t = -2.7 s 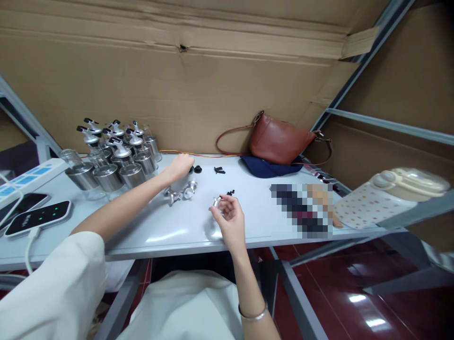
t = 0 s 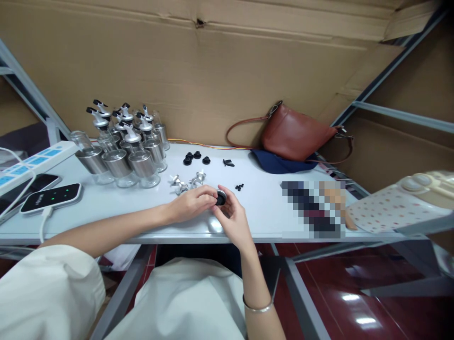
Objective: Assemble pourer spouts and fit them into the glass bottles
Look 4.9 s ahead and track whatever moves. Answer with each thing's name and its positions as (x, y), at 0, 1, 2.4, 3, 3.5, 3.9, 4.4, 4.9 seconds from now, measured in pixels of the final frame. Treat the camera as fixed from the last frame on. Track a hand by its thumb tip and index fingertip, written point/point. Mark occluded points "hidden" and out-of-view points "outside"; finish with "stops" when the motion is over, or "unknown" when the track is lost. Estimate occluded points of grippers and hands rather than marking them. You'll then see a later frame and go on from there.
silver pourer spout with black tip: (219, 195) (217, 196) (216, 196) (215, 201) (213, 202) (218, 192) (210, 235) (213, 225)
black ribbed rubber stopper: (221, 198) (216, 197) (216, 199) (214, 205) (213, 206) (217, 198) (201, 235) hidden
left hand: (213, 204)/(215, 205) (212, 203)/(222, 202) (214, 202)/(215, 198) (215, 211)/(212, 204) (212, 213)/(210, 206) (213, 204)/(213, 198) (212, 203)/(215, 202) (213, 208)/(217, 205)
right hand: (213, 205)/(216, 187) (216, 204)/(215, 191) (220, 199)/(216, 193) (213, 209)/(215, 199) (214, 212)/(214, 205) (215, 205)/(216, 197) (226, 204)/(221, 199) (207, 251)/(199, 242)

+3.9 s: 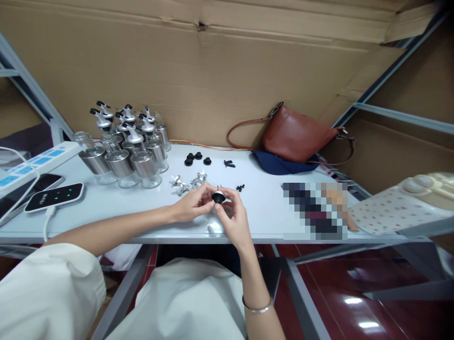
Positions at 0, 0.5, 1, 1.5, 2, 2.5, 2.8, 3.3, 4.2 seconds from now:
silver pourer spout with black tip: (219, 193) (211, 235) (214, 225) (217, 217) (219, 209) (216, 197) (214, 197) (220, 193) (219, 192)
black ribbed rubber stopper: (219, 198) (202, 235) hidden hidden hidden (221, 199) (217, 204) (220, 199) (218, 200)
left hand: (214, 204)/(215, 198) (214, 204)/(216, 202) (214, 208)/(219, 206) (214, 209)/(219, 207) (220, 213)/(220, 205) (213, 191)/(215, 197) (212, 190)/(214, 187) (221, 207)/(218, 193) (219, 207)/(216, 195)
right hand: (217, 205)/(218, 197) (227, 204)/(223, 200) (208, 251)/(200, 242) (204, 273)/(196, 268) (226, 191)/(222, 207) (227, 200)/(217, 192) (217, 207)/(215, 194) (222, 204)/(226, 200) (230, 199)/(226, 195)

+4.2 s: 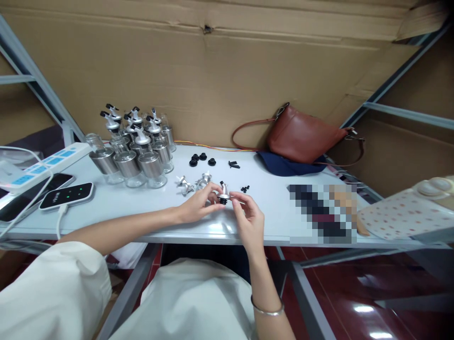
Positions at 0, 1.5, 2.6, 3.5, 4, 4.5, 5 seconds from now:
black spout lever: hidden (240, 189) (232, 189) stops
left hand: (225, 207)/(221, 196) (227, 215)/(225, 181) (226, 218)/(227, 183) (225, 215)/(228, 182) (225, 215)/(229, 184) (224, 210)/(227, 182) (225, 215)/(228, 184)
right hand: (235, 200)/(231, 196) (241, 195)/(245, 200) (236, 198)/(238, 202) (233, 200)/(234, 201) (234, 199)/(235, 200) (223, 205)/(228, 187) (225, 204)/(228, 191)

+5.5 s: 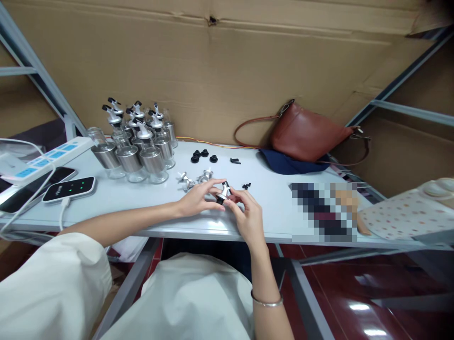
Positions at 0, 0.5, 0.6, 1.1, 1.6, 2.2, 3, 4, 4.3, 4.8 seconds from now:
silver pourer spout with black tip: (225, 192) (228, 189) (230, 189) (227, 186) (224, 192) (240, 189) (238, 189) (245, 158) (235, 163) (233, 165)
black ribbed rubber stopper: (221, 200) (226, 198) (230, 196) (226, 194) (224, 198) hidden hidden (241, 170) (231, 175) (229, 176)
black spout lever: (228, 186) (230, 183) (232, 183) (227, 180) (227, 185) (237, 182) (236, 182) (245, 149) (235, 152) (236, 153)
glass bottle with steel sleeve: (129, 160) (129, 160) (129, 160) (129, 160) (129, 160) (129, 160) (134, 173) (224, 195) (222, 198) (222, 200)
left hand: (225, 211)/(227, 181) (225, 206)/(228, 176) (223, 199)/(229, 181) (220, 190)/(227, 189) (219, 195)/(228, 192) (134, 126)/(114, 102) (139, 155)/(119, 147) (238, 184)/(227, 171) (240, 187)/(224, 168) (239, 188)/(225, 163)
right hand: (226, 199)/(226, 191) (233, 196)/(230, 186) (235, 194)/(229, 186) (227, 199)/(227, 183) (220, 203)/(223, 189) (240, 195)/(235, 190) (238, 195)/(235, 191) (251, 175)/(241, 156) (222, 186)/(226, 160) (221, 185)/(221, 167)

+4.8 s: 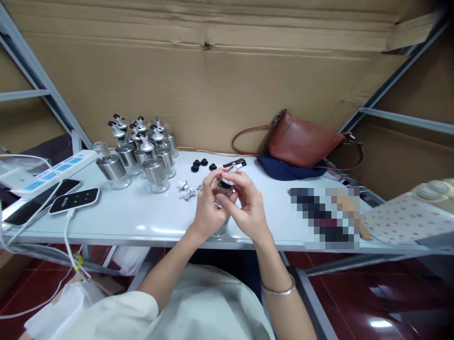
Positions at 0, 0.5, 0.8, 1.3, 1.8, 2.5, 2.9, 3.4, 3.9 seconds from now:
silver pourer spout with black tip: (229, 175) (227, 179) (227, 182) (223, 187) (146, 169) (121, 147) stops
black spout lever: (231, 163) (226, 168) (225, 172) (221, 176) (142, 162) (117, 139) stops
glass bottle with steel sleeve: (220, 208) (220, 209) (221, 210) (219, 210) (156, 197) (132, 172) stops
left hand: (236, 195)/(222, 172) (239, 197)/(223, 178) (235, 196)/(221, 184) (231, 197)/(217, 188) (159, 179)/(140, 167) (140, 172)/(118, 154) (169, 168)/(166, 152) (203, 178)/(207, 178) (205, 182)/(205, 180)
right hand: (219, 194)/(218, 176) (219, 195)/(216, 182) (220, 195)/(216, 186) (220, 206)/(217, 186) (221, 209)/(223, 193) (211, 218)/(207, 219) (215, 215)/(210, 216) (219, 213)/(214, 214) (219, 212)/(214, 213)

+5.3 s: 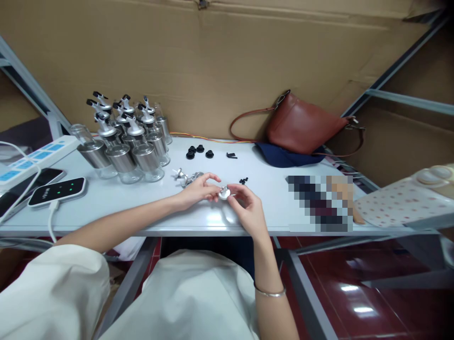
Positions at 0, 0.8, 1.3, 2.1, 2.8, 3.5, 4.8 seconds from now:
small black spout cap: hidden hidden hidden hidden (246, 181) (246, 193) (246, 185)
left hand: (225, 191)/(220, 185) (223, 186)/(217, 182) (225, 203)/(229, 184) (227, 203)/(237, 192) (226, 202)/(236, 193) (226, 203)/(236, 194) (225, 207)/(235, 200)
right hand: (228, 196)/(226, 188) (224, 195)/(226, 190) (230, 193)/(230, 190) (238, 188)/(234, 189) (250, 190)/(244, 178) (247, 192)/(247, 193) (244, 187)/(245, 185)

